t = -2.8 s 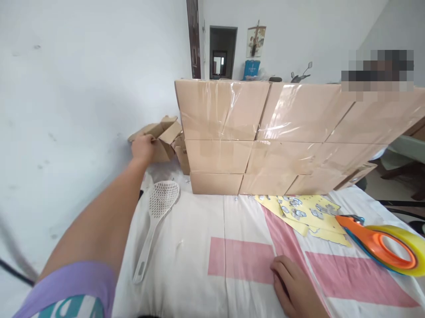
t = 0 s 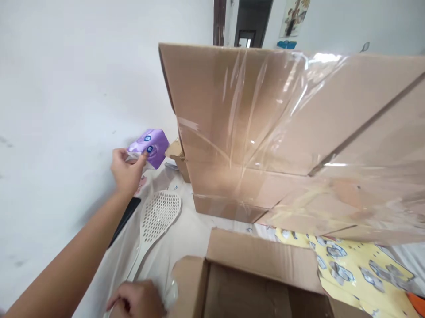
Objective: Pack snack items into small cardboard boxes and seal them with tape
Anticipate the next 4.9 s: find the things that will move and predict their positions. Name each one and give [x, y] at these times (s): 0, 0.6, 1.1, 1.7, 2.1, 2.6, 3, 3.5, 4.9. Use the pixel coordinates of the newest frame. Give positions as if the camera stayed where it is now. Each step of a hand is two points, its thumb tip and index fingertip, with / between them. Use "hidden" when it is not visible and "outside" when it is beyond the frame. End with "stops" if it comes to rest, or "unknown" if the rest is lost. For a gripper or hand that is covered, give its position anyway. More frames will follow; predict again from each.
small cardboard box with taped flaps: [256, 283] [256, 283] [256, 283] [256, 283] [256, 283] [256, 283] outside [254, 303] [249, 317]
orange tape dispenser with yellow roll: [418, 303] [418, 303] [418, 303] [418, 303] [418, 303] [418, 303] [418, 303] [418, 303] outside

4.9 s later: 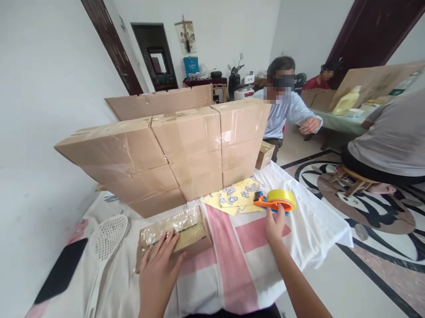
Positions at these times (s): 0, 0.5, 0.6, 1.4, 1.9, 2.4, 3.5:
orange tape dispenser with yellow roll: [276, 201] [270, 203] [265, 211] [228, 241] [226, 243] [225, 244] [231, 237]
left hand: [180, 251]/[179, 234] [180, 250]/[180, 235] [178, 251]/[179, 236] [221, 268]/[218, 246] [221, 270]/[219, 243] [220, 259]/[214, 233] [231, 287]/[226, 275]
right hand: [268, 207]/[273, 203] [269, 199]/[271, 207] [265, 205]/[264, 209] [230, 231]/[226, 229] [225, 235]/[224, 235] [226, 234]/[224, 238] [238, 232]/[231, 238]

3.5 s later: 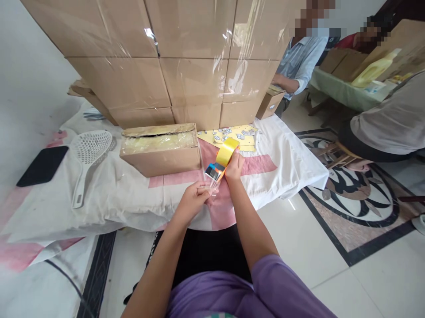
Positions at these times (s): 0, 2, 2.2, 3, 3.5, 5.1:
orange tape dispenser with yellow roll: [223, 160] [219, 176] [220, 175] [224, 174] [235, 177] hidden
strip of clear tape: [211, 186] [203, 205] [200, 213] [197, 221] [204, 219] [196, 208]
left hand: [218, 190]/[213, 186] [205, 202]/[205, 210] [202, 201]/[204, 208] [198, 217]/[199, 218] [208, 212]/[205, 219] [201, 207]/[194, 206]
right hand: [232, 152]/[223, 162] [241, 157]/[225, 164] unknown

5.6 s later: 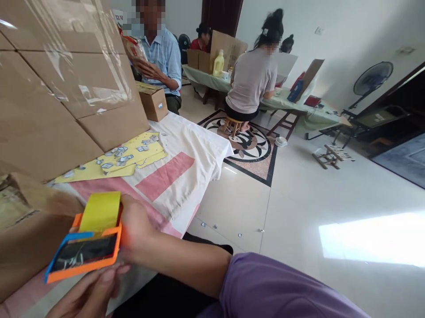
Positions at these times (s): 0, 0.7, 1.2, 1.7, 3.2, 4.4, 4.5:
strip of clear tape: [89, 286] [73, 283] [68, 263] outside outside hidden hidden

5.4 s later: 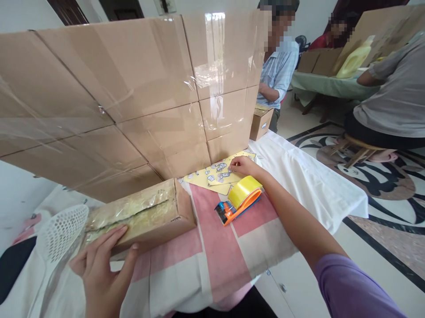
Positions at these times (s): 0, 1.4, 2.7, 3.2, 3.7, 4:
small blue-white sticker: hidden [187, 207] hidden [167, 219] [171, 224] [172, 225]
left hand: [136, 242]/[126, 227] [132, 242]/[118, 234] unknown
right hand: [228, 169]/[232, 170] [185, 208]/[187, 211] [184, 214]/[187, 193] [174, 228]/[181, 195] [172, 229]/[180, 207] [173, 232]/[180, 206]

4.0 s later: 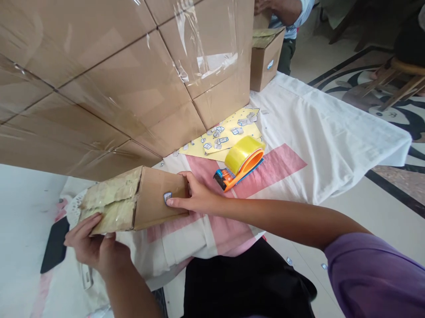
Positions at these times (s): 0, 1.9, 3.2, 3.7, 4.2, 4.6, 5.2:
small cardboard box with taped flaps: [134, 201] hidden [273, 74] stops
small blue-white sticker: [168, 198] hidden [278, 87] stops
small cardboard box with torn flaps: hidden [33, 165] [33, 165] [45, 159] outside [94, 265] [163, 211]
left hand: [115, 228]/[104, 222] [128, 224]/[98, 225] [102, 218]/[96, 211] [33, 154]/[30, 151] outside outside [57, 171]/[63, 171]

